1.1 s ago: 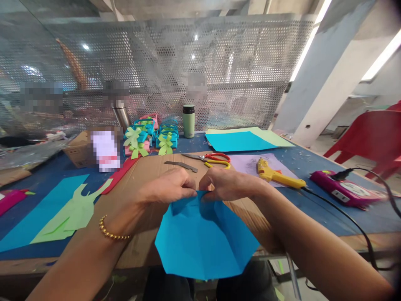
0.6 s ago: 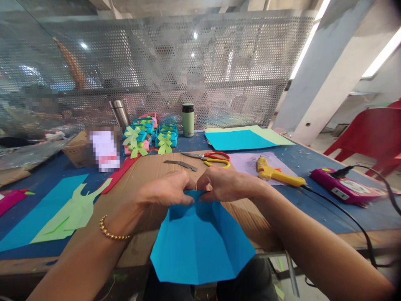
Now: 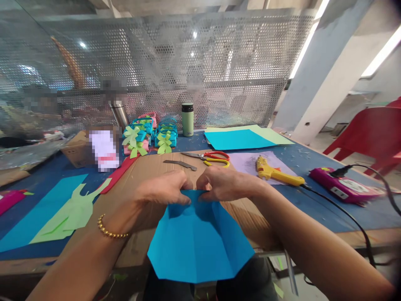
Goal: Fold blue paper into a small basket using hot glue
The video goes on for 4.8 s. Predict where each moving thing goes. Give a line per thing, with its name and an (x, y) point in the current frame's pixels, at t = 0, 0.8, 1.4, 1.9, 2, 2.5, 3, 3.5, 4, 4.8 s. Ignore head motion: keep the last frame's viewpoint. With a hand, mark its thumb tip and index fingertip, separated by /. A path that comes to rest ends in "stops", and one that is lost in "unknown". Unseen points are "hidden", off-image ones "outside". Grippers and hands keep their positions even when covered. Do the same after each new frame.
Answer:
creased blue paper: (199, 239) (201, 238) (203, 238) (198, 239) (199, 238) (198, 239) (199, 241) (206, 236) (199, 232) (187, 214)
left hand: (187, 204)/(179, 199) (185, 201)/(172, 194) (185, 195)/(171, 193) (189, 196)/(178, 197) (187, 194)/(177, 195) (186, 196)/(176, 194) (186, 200)/(172, 194) (180, 198)/(166, 192) (179, 200)/(170, 194) (192, 181)/(180, 184)
right hand: (203, 198)/(207, 198) (206, 197)/(206, 198) (206, 197)/(204, 198) (204, 197)/(204, 198) (202, 196)/(203, 197) (202, 192)/(207, 196) (199, 194)/(203, 196) (203, 193)/(206, 194) (205, 189)/(212, 192) (199, 160)/(205, 172)

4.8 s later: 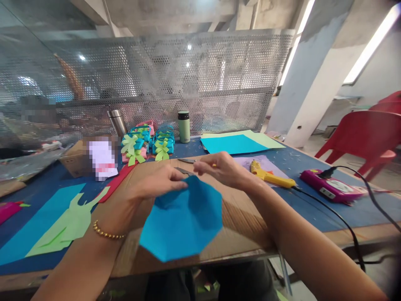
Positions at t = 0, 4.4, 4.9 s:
creased blue paper: (184, 219) (199, 175) (196, 177)
right hand: (194, 166)/(201, 178) (214, 151)/(224, 163) (212, 154)/(223, 165)

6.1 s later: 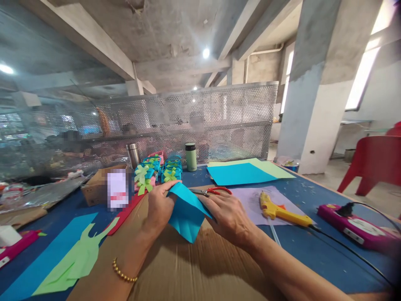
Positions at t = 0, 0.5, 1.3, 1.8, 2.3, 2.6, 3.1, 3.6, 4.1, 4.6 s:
creased blue paper: (187, 212) (191, 225) (198, 251) (213, 267) outside outside (196, 268) (206, 279) (212, 289) (211, 284)
left hand: (175, 189)/(181, 181) (182, 194)/(184, 180) (191, 226)/(192, 230) (199, 219)/(195, 234) (207, 231)/(199, 238) (203, 240)/(190, 242) (189, 225)/(181, 233) (200, 216)/(188, 237) (196, 252)/(190, 248) (197, 255)/(189, 247)
right hand: (205, 206)/(193, 197) (207, 199)/(200, 193) (204, 223)/(204, 220) (211, 221)/(204, 227) (218, 225)/(201, 232) (211, 222)/(203, 229) (197, 221)/(184, 200) (208, 228)/(204, 234) (215, 232)/(203, 241) (207, 209)/(210, 215)

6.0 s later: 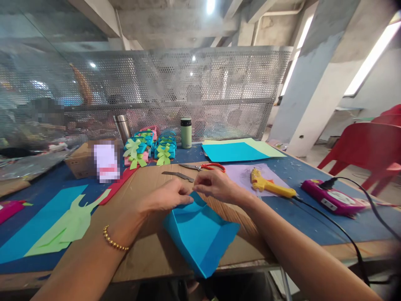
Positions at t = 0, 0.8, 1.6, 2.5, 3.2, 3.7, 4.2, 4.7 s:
creased blue paper: (200, 234) (199, 208) (196, 207) (198, 213) (198, 215) (201, 213) (204, 215) (201, 214)
left hand: (192, 201)/(179, 199) (192, 185)/(180, 188) (193, 186)/(178, 188) (194, 189)/(178, 192) (194, 191)/(180, 193) (194, 189)/(181, 192) (197, 184)/(187, 192) (195, 182)/(185, 189)
right hand: (195, 188)/(198, 191) (207, 122)/(229, 139) (237, 157)/(242, 164) (274, 183)/(283, 192) (217, 152)/(221, 157) (190, 164)/(194, 172) (194, 178)/(197, 181) (204, 159)/(212, 169)

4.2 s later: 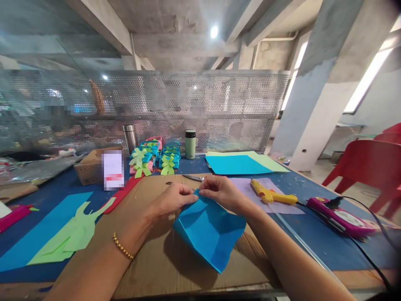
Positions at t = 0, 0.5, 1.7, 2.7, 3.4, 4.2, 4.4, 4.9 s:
creased blue paper: (209, 230) (205, 229) (204, 231) (197, 235) (199, 233) (201, 236) stops
left hand: (202, 198)/(191, 205) (199, 195)/(190, 202) (195, 195)/(190, 200) (192, 195)/(190, 201) (196, 192)/(185, 199) (196, 193)/(185, 200) (196, 194)/(185, 201) (199, 194)/(193, 199)
right hand: (199, 191)/(201, 194) (209, 173)/(216, 183) (198, 191)/(197, 193) (200, 193)/(196, 201) (201, 186)/(200, 193) (197, 197)/(203, 200) stops

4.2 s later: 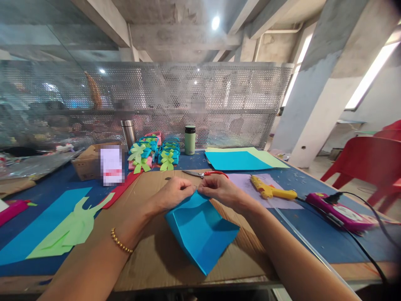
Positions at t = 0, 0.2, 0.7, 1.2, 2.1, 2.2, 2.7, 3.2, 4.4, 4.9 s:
creased blue paper: (201, 231) (201, 231) (201, 230) (200, 229) (205, 238) (205, 233) (207, 239) (208, 226) (202, 192) (208, 190)
left hand: (196, 188)/(184, 195) (196, 189)/(185, 196) (199, 189)/(192, 194) (197, 189)/(191, 195) (198, 194)/(192, 199) (198, 194)/(192, 198) (200, 197)/(194, 200) (194, 189)/(191, 194) (186, 184)/(188, 179) (192, 182)/(189, 176)
right hand: (197, 192)/(203, 195) (197, 192)/(203, 195) (198, 191)/(202, 194) (199, 188)/(207, 196) (198, 189)/(209, 199) (198, 190)/(208, 199) (201, 198)/(204, 202) (198, 193)/(207, 199) (209, 171)/(216, 182) (212, 169)/(212, 175)

